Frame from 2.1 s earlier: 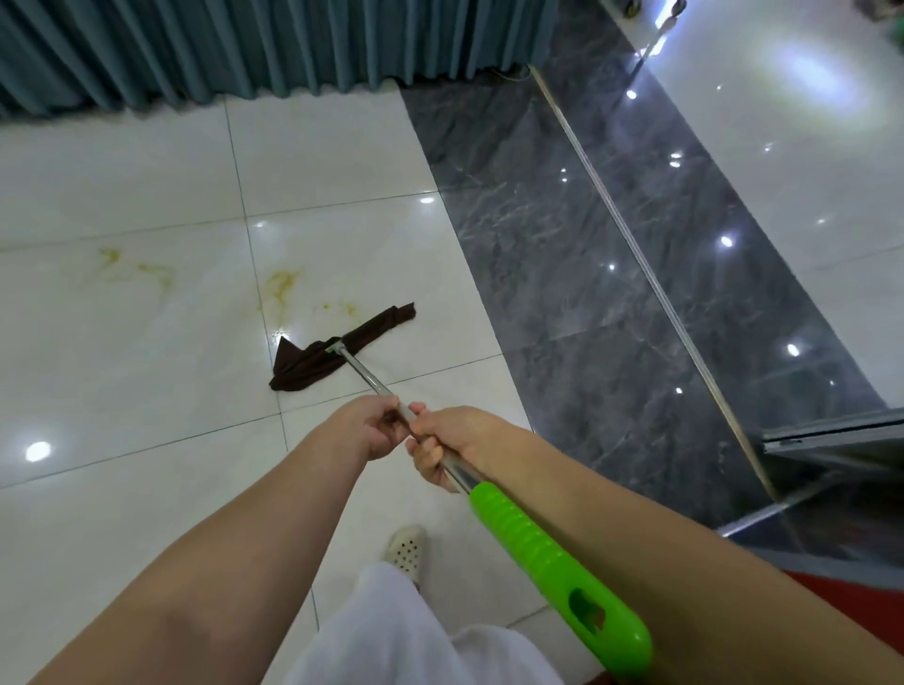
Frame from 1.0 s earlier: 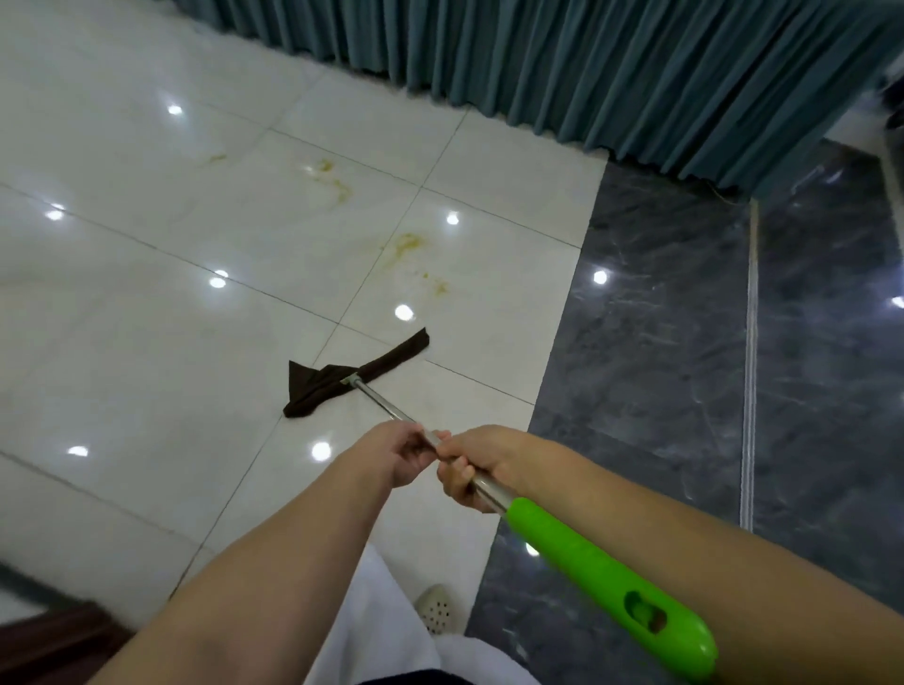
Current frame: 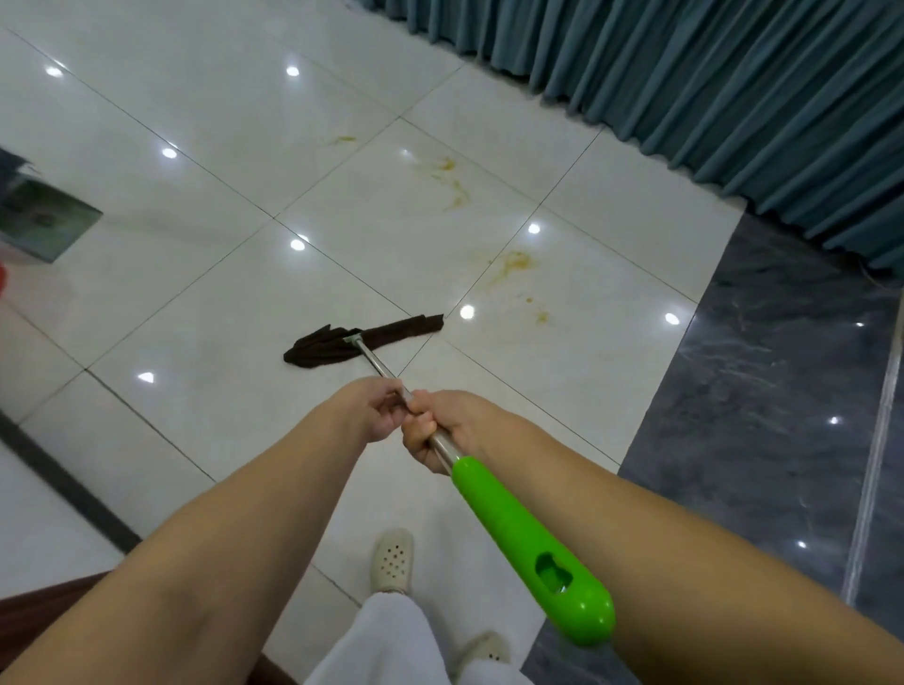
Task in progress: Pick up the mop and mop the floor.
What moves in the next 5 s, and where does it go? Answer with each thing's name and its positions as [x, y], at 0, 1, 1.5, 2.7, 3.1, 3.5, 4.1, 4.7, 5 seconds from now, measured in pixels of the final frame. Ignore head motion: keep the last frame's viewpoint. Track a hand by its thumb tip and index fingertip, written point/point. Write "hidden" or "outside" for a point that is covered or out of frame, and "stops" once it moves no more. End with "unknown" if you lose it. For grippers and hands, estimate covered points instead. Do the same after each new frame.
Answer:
mop with green handle and brown cloth: [446, 448] [560, 475] [747, 577] [771, 319] [786, 316] [879, 364] outside outside outside
left hand: [400, 390]/[400, 397] [510, 400]/[518, 408] [684, 483]/[700, 497] [724, 277]/[735, 279] [738, 269]/[742, 277] [807, 316]/[803, 325] [879, 293]/outside [850, 328]/[877, 330] [856, 319]/[881, 320]
right hand: [407, 416]/[413, 408] [530, 424]/[552, 411] [724, 523]/[753, 521] [755, 278]/[778, 262] [772, 276]/[795, 260] [864, 324]/[891, 310] outside outside outside

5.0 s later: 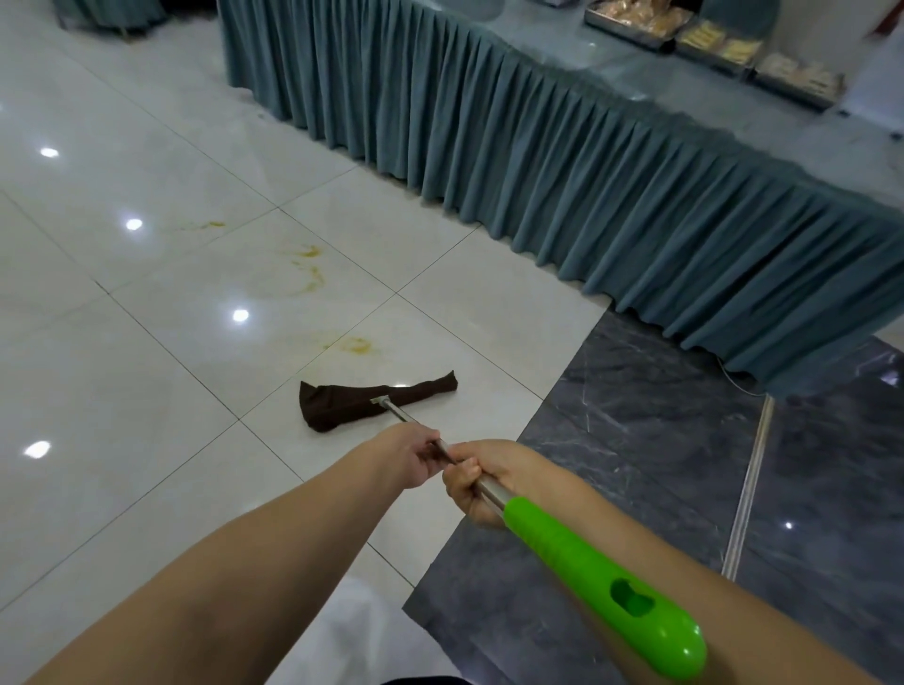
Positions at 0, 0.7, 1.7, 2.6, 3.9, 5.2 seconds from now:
mop with green handle and brown cloth: [494, 490] [420, 405] [363, 302] [460, 435] [530, 401] [371, 259]
left hand: [436, 442]/[436, 446] [386, 369]/[387, 371] [347, 270]/[353, 273] [399, 390]/[414, 394] [471, 369]/[478, 371] [337, 241]/[345, 245]
right hand: [444, 458]/[444, 456] [381, 366]/[384, 358] [336, 263]/[337, 248] [418, 396]/[423, 377] [489, 369]/[497, 361] [339, 229]/[336, 213]

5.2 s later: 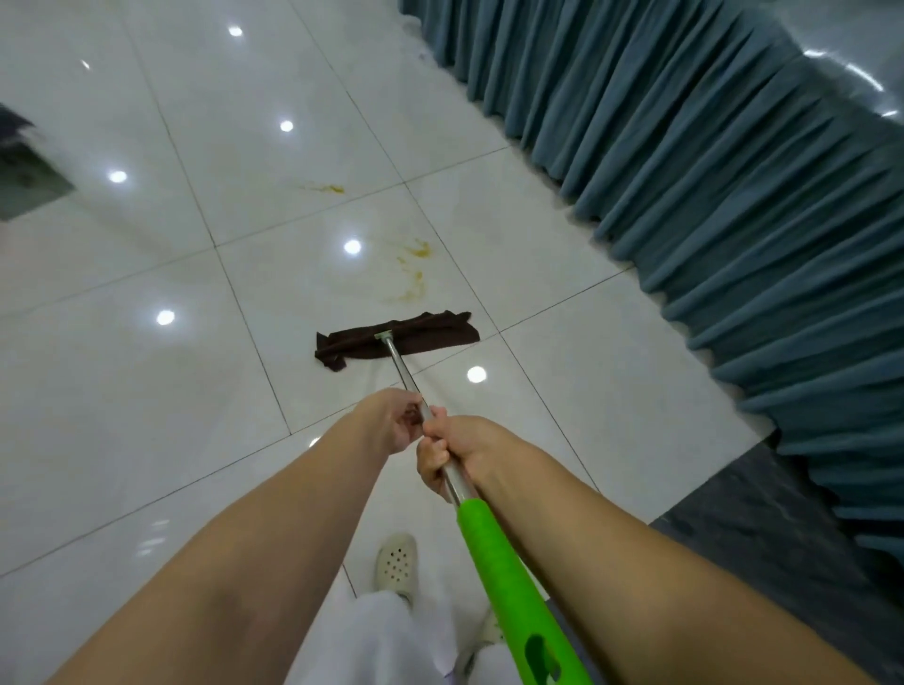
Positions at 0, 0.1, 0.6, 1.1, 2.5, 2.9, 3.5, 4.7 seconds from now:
mop with green handle and brown cloth: [458, 482] [464, 498] [593, 555] [654, 517] [726, 549] [654, 500] [509, 322] [560, 312]
left hand: [423, 403]/[433, 410] [423, 418]/[436, 425] [525, 486]/[535, 510] [565, 443]/[574, 456] [608, 472]/[620, 487] [564, 436]/[570, 447] [471, 291]/[470, 295] [514, 267]/[512, 282]
right hand: [421, 437]/[425, 411] [427, 454]/[431, 433] [564, 541]/[585, 556] [608, 483]/[624, 495] [677, 529]/[692, 540] [613, 471]/[622, 475] [479, 278]/[479, 269] [537, 257]/[545, 240]

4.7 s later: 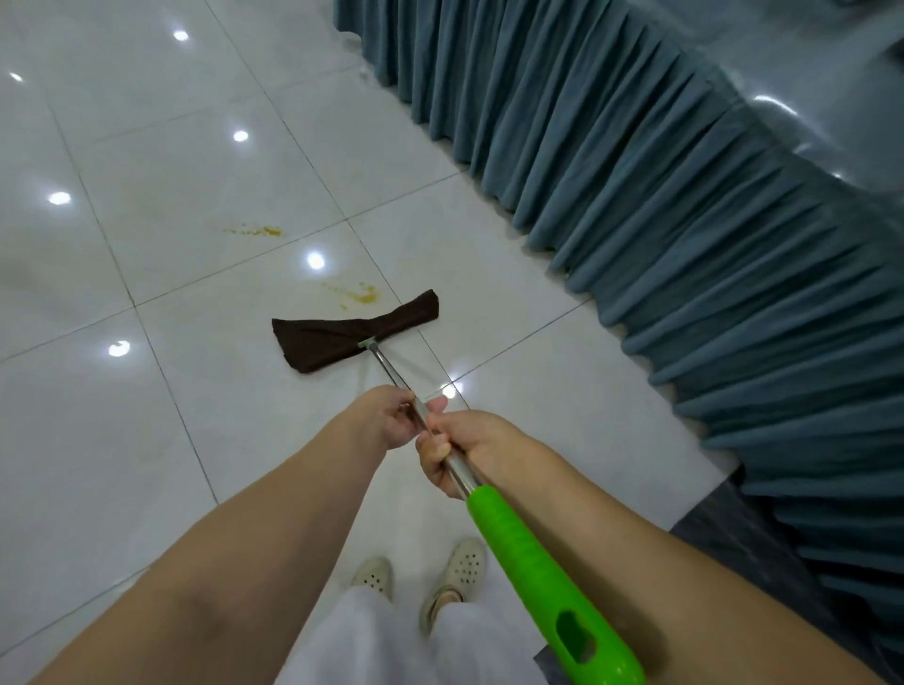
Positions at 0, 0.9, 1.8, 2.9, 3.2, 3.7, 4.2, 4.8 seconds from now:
mop with green handle and brown cloth: [462, 473] [505, 359] [417, 186] [593, 160] [610, 150] [529, 172] [397, 125] [340, 95]
left hand: [416, 400]/[420, 407] [449, 317]/[453, 317] [369, 165]/[375, 159] [526, 171]/[538, 161] [519, 159]/[537, 149] [461, 179]/[473, 169] [347, 124]/[353, 112] [293, 99]/[295, 88]
right hand: [423, 424]/[425, 412] [475, 323]/[468, 300] [378, 138]/[372, 121] [566, 141]/[577, 115] [577, 116]/[586, 99] [494, 137]/[487, 125] [357, 86]/[344, 72] [292, 49]/[278, 39]

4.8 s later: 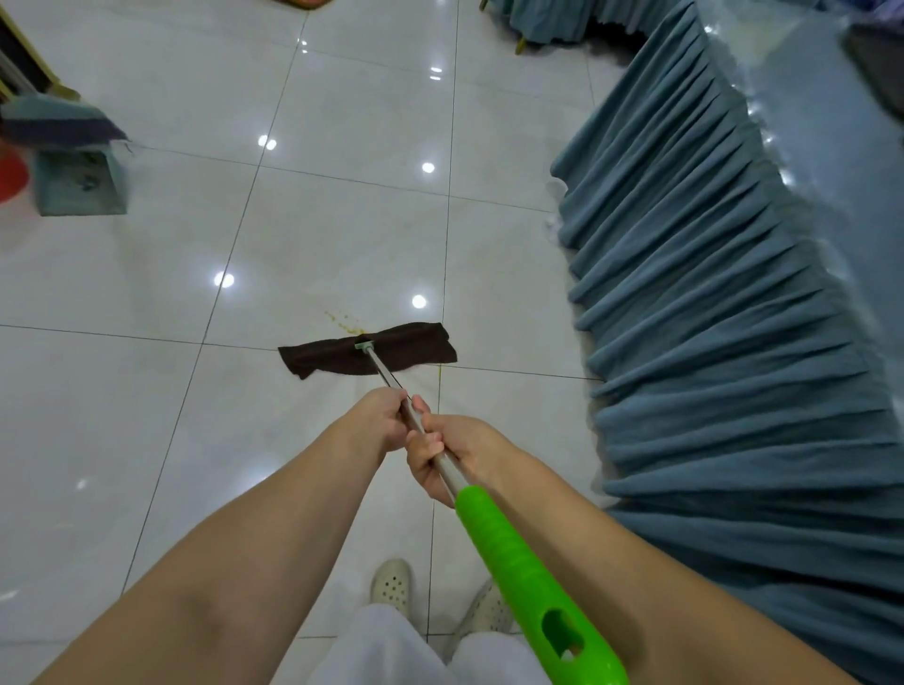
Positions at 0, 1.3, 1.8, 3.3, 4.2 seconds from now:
mop with green handle and brown cloth: [451, 473] [483, 220] [483, 286] outside outside
left hand: [408, 397]/[414, 402] [424, 223]/[439, 215] [424, 256]/[432, 259] [589, 653]/[587, 641] outside
right hand: [418, 424]/[411, 399] [453, 196]/[460, 178] [448, 247]/[441, 232] outside outside

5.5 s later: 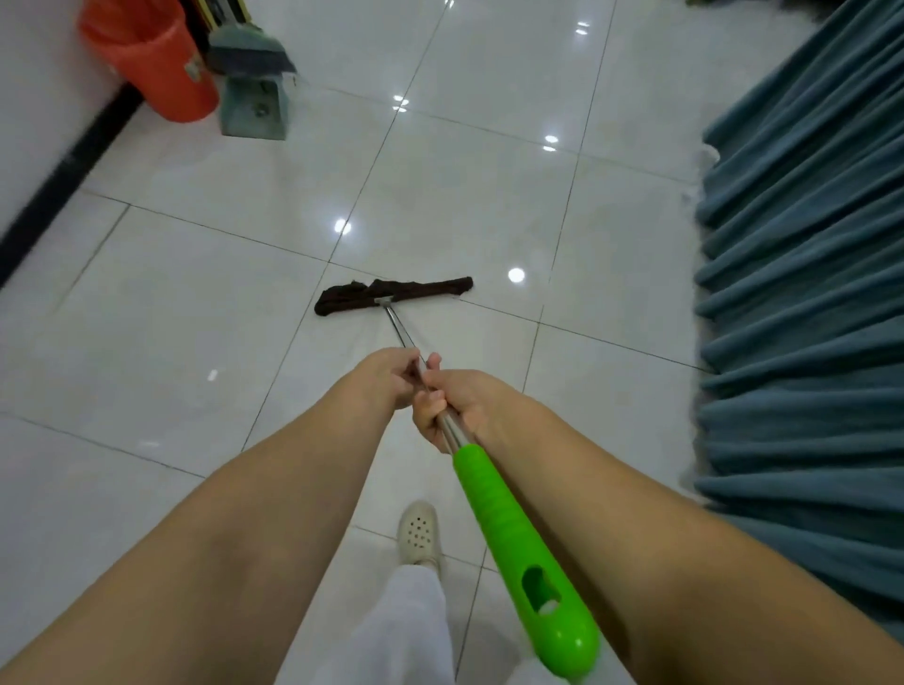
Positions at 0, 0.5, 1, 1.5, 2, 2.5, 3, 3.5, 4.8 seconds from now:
mop with green handle and brown cloth: [453, 431] [447, 516] outside outside outside [324, 614] [313, 380] [318, 198] outside
left hand: [425, 362]/[428, 366] [400, 412]/[405, 415] [359, 684]/outside outside outside [338, 478]/[333, 486] [301, 325]/[299, 317] [273, 179]/[288, 190] outside
right hand: [421, 380]/[429, 360] [396, 459]/[398, 452] outside outside outside [268, 544]/[259, 534] [259, 336]/[249, 316] [257, 167]/[246, 142] outside

